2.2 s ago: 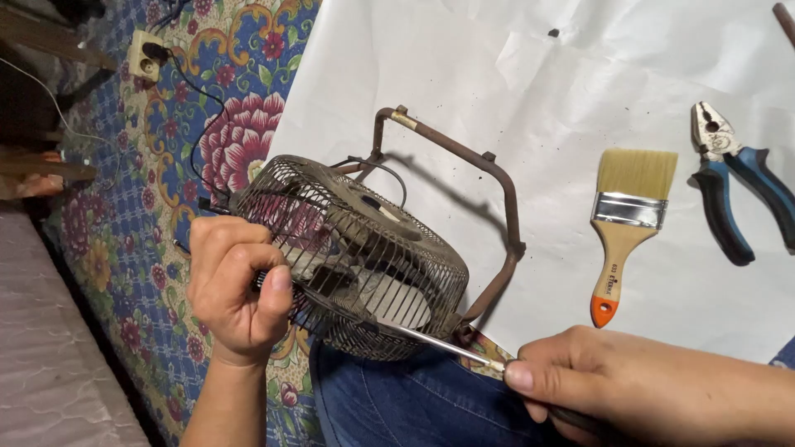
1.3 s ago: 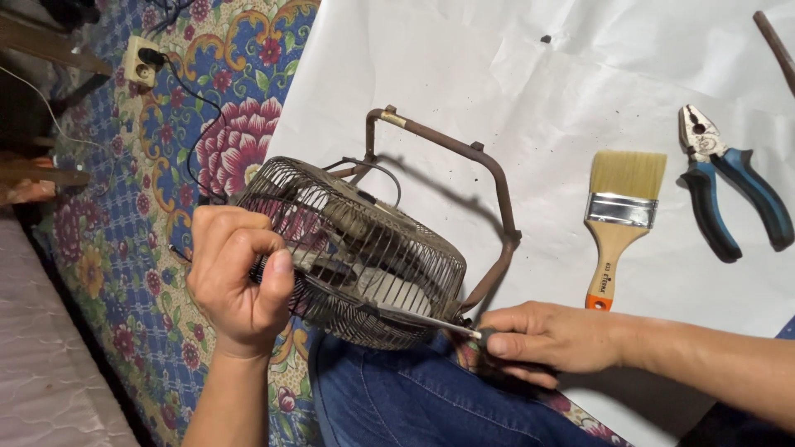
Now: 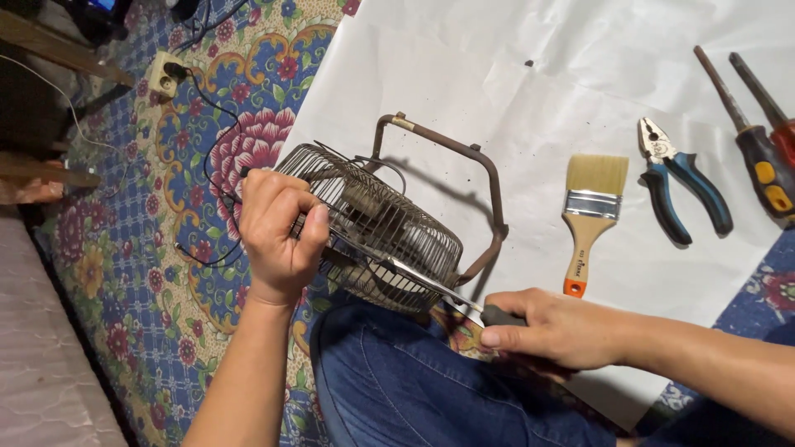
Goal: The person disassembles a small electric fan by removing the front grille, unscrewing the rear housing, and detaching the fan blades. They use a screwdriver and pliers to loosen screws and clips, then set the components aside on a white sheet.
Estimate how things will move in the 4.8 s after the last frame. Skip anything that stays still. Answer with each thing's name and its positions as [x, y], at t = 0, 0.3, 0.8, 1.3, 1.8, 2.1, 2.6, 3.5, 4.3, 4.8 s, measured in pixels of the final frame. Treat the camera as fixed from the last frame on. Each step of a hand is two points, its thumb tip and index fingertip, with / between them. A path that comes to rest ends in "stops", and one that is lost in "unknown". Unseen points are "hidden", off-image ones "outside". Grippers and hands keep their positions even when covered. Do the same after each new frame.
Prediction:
small metal cage fan: [363, 228] [365, 234] [372, 222] [374, 218] stops
long flathead screwdriver with black and yellow handle: [478, 309] [474, 303] [476, 306] [487, 310] [501, 301] [503, 297] [497, 288] [493, 279] [479, 306] [462, 296]
left hand: [326, 204]/[313, 214] [331, 205]/[319, 213] [324, 198]/[314, 205] [334, 199]/[323, 203] [333, 200]/[325, 201] [333, 200]/[323, 202] stops
right hand: [487, 336]/[493, 347] [480, 332]/[493, 329] [466, 328]/[467, 339] [488, 344]/[489, 352] [503, 330]/[523, 341] [506, 324]/[521, 347] [509, 300]/[543, 336] [498, 274]/[554, 328] [492, 302]/[514, 347] [473, 305]/[470, 318]

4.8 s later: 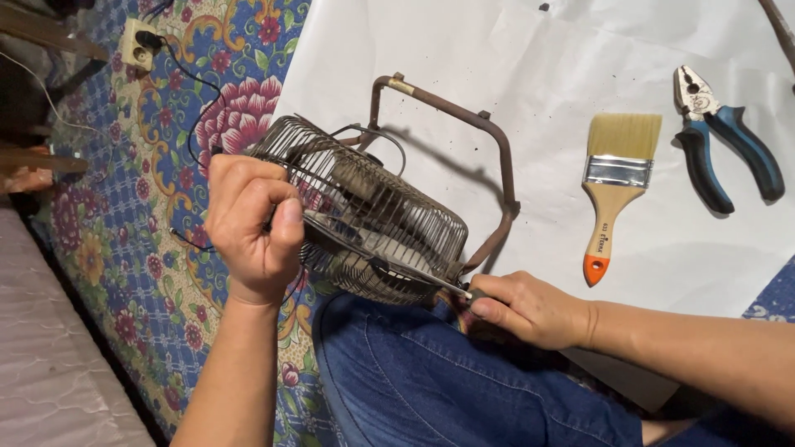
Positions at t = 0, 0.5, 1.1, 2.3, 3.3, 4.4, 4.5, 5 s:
small metal cage fan: [358, 211] [357, 213] [354, 212] [340, 212] [339, 211] [349, 209] stops
long flathead screwdriver with black and yellow handle: [462, 293] [463, 290] [476, 273] [478, 219] [470, 204] [500, 203] [497, 210] [489, 230]
left hand: [299, 197]/[293, 201] [316, 198]/[297, 205] [306, 212]/[285, 206] [340, 245]/[287, 207] [330, 241]/[285, 209] [319, 229]/[280, 207] stops
right hand: [474, 305]/[471, 316] [470, 305]/[475, 294] [482, 292]/[491, 269] [482, 226]/[510, 219] [486, 210]/[532, 185] [497, 235]/[546, 189] [491, 244]/[542, 200] [479, 261]/[542, 228]

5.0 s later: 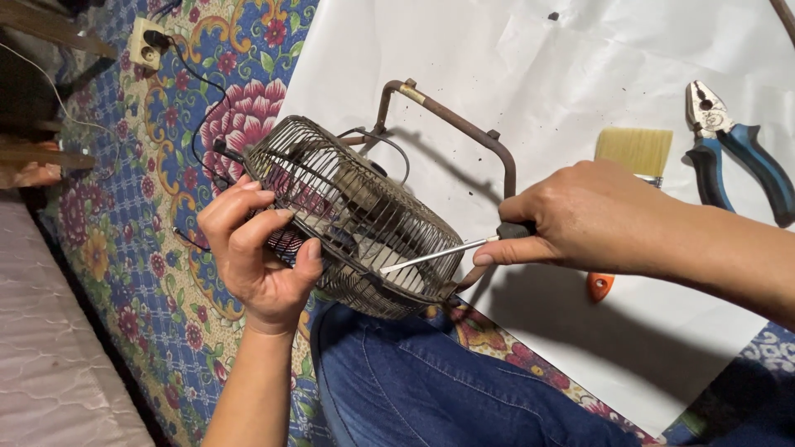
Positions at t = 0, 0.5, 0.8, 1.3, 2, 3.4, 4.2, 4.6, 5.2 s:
small metal cage fan: [352, 216] [351, 217] [350, 221] [347, 234] [346, 232] [340, 236] [346, 218] [336, 217] [342, 201]
long flathead screwdriver with black and yellow handle: [492, 238] [497, 258] [492, 272] [510, 312] [488, 362] [499, 314] [471, 305] [436, 317] [458, 311]
left hand: [323, 238]/[286, 215] [324, 236]/[290, 216] [323, 240]/[289, 219] [311, 238]/[291, 225] [386, 289]/[309, 261] [440, 293]/[311, 286] [419, 289]/[300, 272] [405, 285]/[284, 267] [397, 294]/[289, 255]
right hand: [482, 269]/[545, 236] [491, 277]/[518, 266] [483, 290]/[493, 284] [518, 343]/[519, 274] [492, 402]/[484, 334] [513, 361]/[518, 324] [487, 324]/[461, 313] [435, 348]/[434, 306] [464, 351]/[427, 301]

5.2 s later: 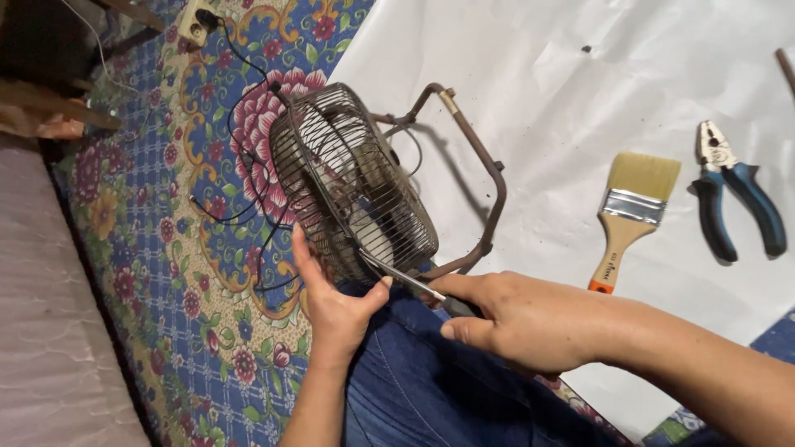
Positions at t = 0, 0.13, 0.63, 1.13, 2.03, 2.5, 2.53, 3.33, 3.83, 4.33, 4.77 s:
small metal cage fan: [354, 186] [353, 183] [346, 179] [350, 178] [345, 176] [345, 182] [340, 185] [343, 186] [359, 169] [361, 132] [432, 115]
long flathead screwdriver with black and yellow handle: [442, 299] [445, 294] [446, 271] [429, 299] [414, 286] [404, 235] [403, 231] [388, 155] [414, 132] [488, 84] [576, 52]
left hand: [388, 281]/[296, 226] [386, 281]/[295, 224] [377, 281]/[288, 222] [377, 278]/[289, 217] [367, 269]/[278, 211] [373, 275]/[282, 214] [367, 275]/[276, 214] [307, 189]/[336, 178] [317, 178]/[321, 153] [311, 93]/[317, 85] [420, 76]/[386, 54]
right hand: [442, 333]/[415, 287] [457, 328]/[422, 295] [468, 303]/[433, 288] [431, 335]/[411, 304] [415, 306]/[402, 280] unknown

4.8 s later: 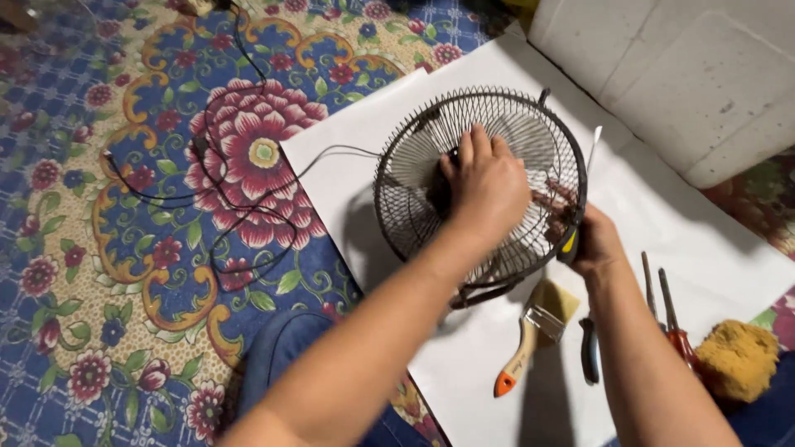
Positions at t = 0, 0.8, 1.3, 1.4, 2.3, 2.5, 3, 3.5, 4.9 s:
small metal cage fan: [479, 190] [519, 175] [556, 169] [562, 169] [526, 177] [520, 173] [490, 168] [501, 174] [516, 190]
long flathead screwdriver with black and yellow handle: [581, 205] [636, 203] [648, 200] [645, 212] [626, 183] [621, 176] [607, 155] [555, 157] [620, 239]
left hand: [518, 163]/[492, 134] [445, 125]/[427, 122] [479, 133]/[474, 133] [500, 121]/[499, 140] [485, 158]/[467, 154] [480, 158]/[460, 154] [476, 171]/[444, 138] [467, 152]/[467, 129] [466, 109]/[456, 134]
right hand: [572, 198]/[553, 189] [620, 177]/[611, 201] [657, 184]/[628, 215] [657, 187]/[619, 206] [557, 167]/[543, 176] [551, 172]/[538, 181] [584, 167]/[595, 162] [531, 196]/[550, 167] [613, 246]/[624, 238]

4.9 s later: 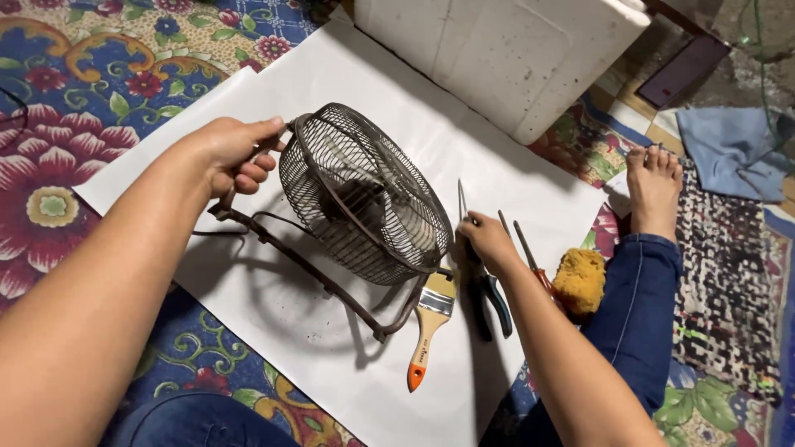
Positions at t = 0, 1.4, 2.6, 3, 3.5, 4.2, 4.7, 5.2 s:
small metal cage fan: [360, 199] [342, 202] [334, 188] [332, 185] [336, 187] [351, 200] [365, 203] [363, 202]
long flathead screwdriver with black and yellow handle: [465, 221] [426, 199] stops
pliers with blue and black handles: [484, 283] [416, 294] [415, 273] [417, 261] [416, 258] [471, 288] [428, 282] [433, 277]
left hand: [281, 120]/[278, 149] [308, 197]/[286, 169] [319, 207]/[274, 172] [326, 204]/[273, 160] [324, 207]/[269, 161] [340, 152]/[280, 107] [397, 170]/[369, 146] [398, 172]/[369, 144]
right hand: [462, 226]/[468, 215] [426, 311]/[401, 319] [406, 297]/[398, 281] [396, 288]/[391, 260] [390, 282]/[397, 256] [469, 315]/[473, 299] [441, 306]/[423, 319] [444, 294]/[438, 313]

